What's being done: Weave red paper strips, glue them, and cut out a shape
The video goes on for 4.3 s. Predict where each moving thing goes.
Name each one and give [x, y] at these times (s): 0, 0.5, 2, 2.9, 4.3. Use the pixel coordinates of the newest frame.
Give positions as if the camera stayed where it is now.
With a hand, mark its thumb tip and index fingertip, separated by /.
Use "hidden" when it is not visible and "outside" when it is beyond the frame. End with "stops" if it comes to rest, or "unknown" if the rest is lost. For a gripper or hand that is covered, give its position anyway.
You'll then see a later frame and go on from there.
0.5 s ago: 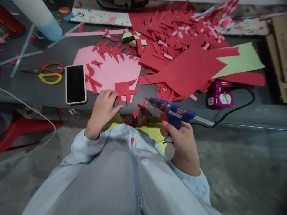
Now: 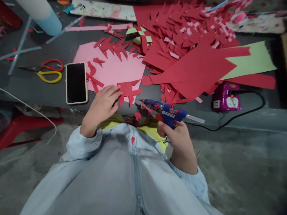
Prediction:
blue hot glue gun: [166, 112] [166, 110] [158, 90] [155, 91] [165, 86]
left hand: [117, 102]/[122, 95] [132, 88]/[131, 84] [129, 81]/[129, 84] stops
right hand: [157, 122]/[158, 125] [157, 119]/[158, 120] [148, 98]/[149, 104] [147, 99]/[152, 112] [154, 93]/[155, 100]

